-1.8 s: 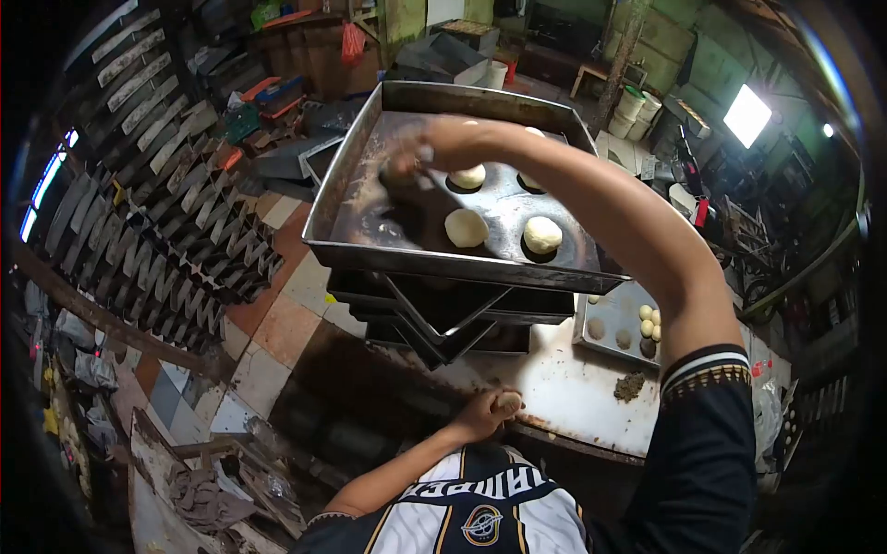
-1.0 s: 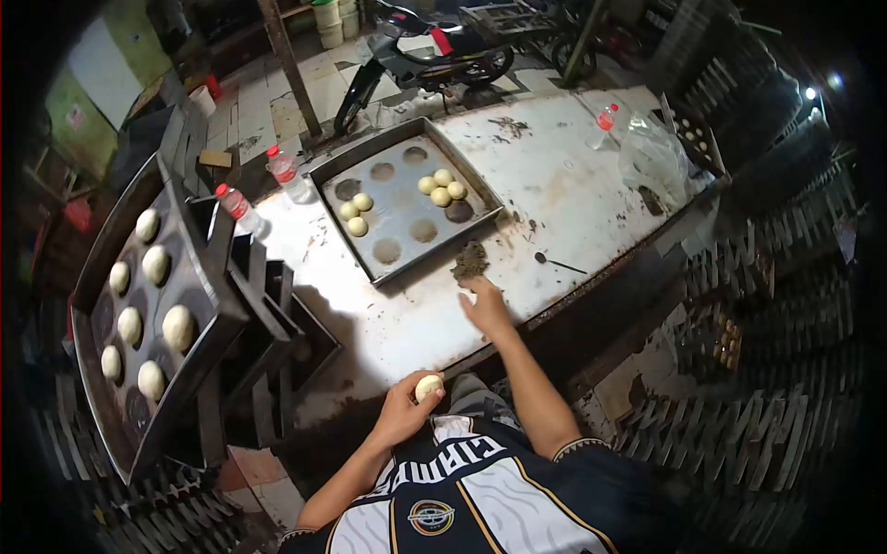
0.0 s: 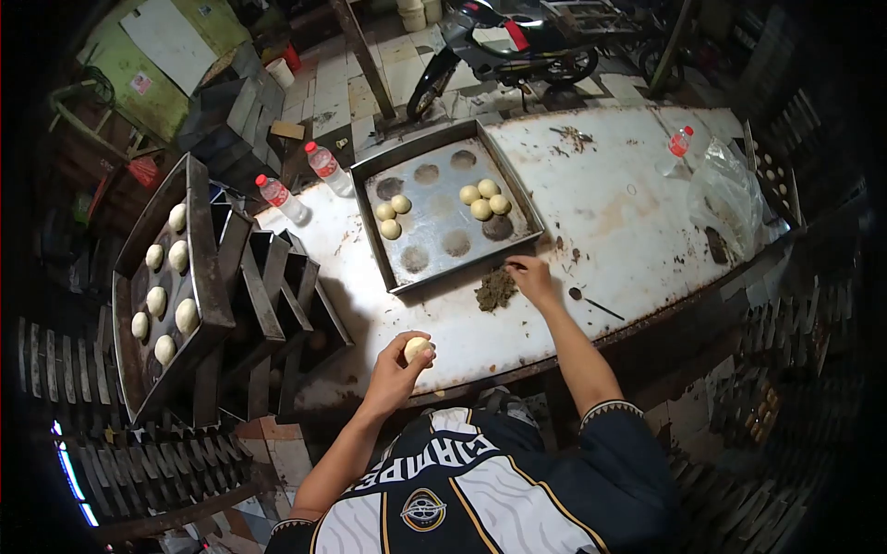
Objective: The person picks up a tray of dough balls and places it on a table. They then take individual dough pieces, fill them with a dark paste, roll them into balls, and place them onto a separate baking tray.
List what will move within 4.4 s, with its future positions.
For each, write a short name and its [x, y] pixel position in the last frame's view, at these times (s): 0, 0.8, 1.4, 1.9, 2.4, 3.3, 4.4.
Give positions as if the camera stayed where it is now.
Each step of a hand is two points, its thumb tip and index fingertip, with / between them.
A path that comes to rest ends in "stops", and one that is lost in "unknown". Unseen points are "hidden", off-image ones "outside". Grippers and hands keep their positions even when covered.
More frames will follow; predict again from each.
pale dough ball: [417, 350] [370, 356] [325, 410] [355, 409] [455, 343] [493, 330] [146, 363]
pale dough ball: [391, 229] [391, 229] [391, 229] [391, 229] [391, 229] [357, 380] hidden
small lump of dark paste: [510, 267] [354, 367] hidden hidden hidden hidden hidden
left hand: [431, 350]/[430, 340] [379, 379]/[366, 342] [287, 428]/[297, 406] [334, 417]/[350, 399] [405, 260]/[391, 239] [361, 387]/[357, 373] [348, 434]/[352, 426]
right hand: [510, 266]/[509, 256] [366, 376]/[356, 363] [316, 427]/[309, 417] [329, 410]/[322, 388] [445, 341]/[446, 330] [481, 329]/[484, 334] [298, 406]/[288, 395]

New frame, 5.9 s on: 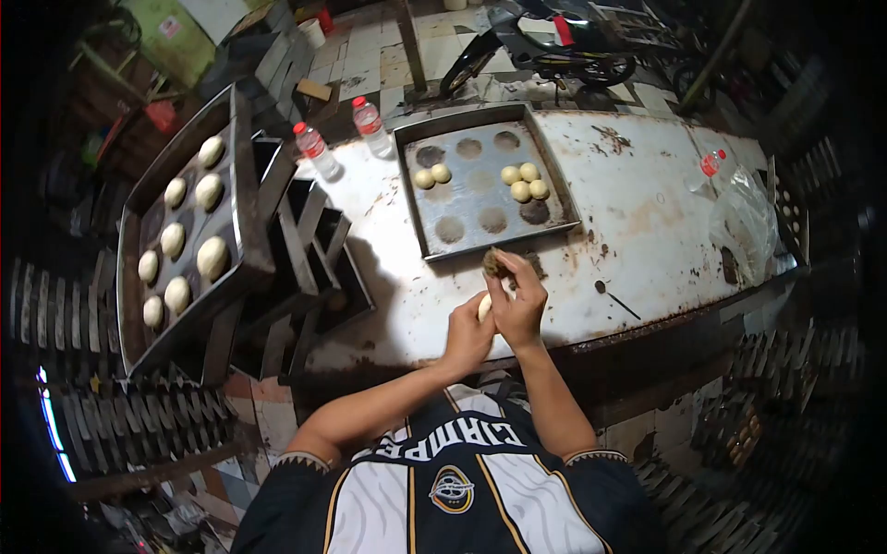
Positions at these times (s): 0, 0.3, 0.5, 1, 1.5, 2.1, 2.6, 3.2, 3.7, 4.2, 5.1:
pale dough ball: [485, 306] [414, 298] [391, 315] [359, 360] [382, 348] [489, 328] hidden hidden [147, 231] stops
pale dough ball: [441, 173] [441, 173] [441, 173] [441, 173] [441, 173] [441, 173] [453, 155] [353, 386] [340, 399] [356, 385] [435, 351]
small lump of dark paste: [493, 263] [409, 301] [383, 325] hidden hidden hidden hidden hidden hidden hidden hidden
left hand: [498, 304]/[498, 300] [408, 298]/[423, 286] [403, 347]/[389, 294] [312, 367]/[344, 346] [358, 366]/[382, 336] [458, 211]/[450, 192] [455, 152]/[454, 147] [361, 384]/[365, 376] [344, 404]/[346, 388] [363, 393]/[364, 380] [448, 353]/[448, 342]
right hand: [495, 275]/[502, 253] [427, 313]/[422, 294] [395, 335]/[387, 318] [343, 366]/[361, 352] [370, 370]/[371, 357] [481, 324]/[486, 312] [471, 337]/[469, 329] [400, 256]/[404, 256] [111, 243]/[115, 223] [175, 398]/[149, 354] [546, 279]/[548, 274]

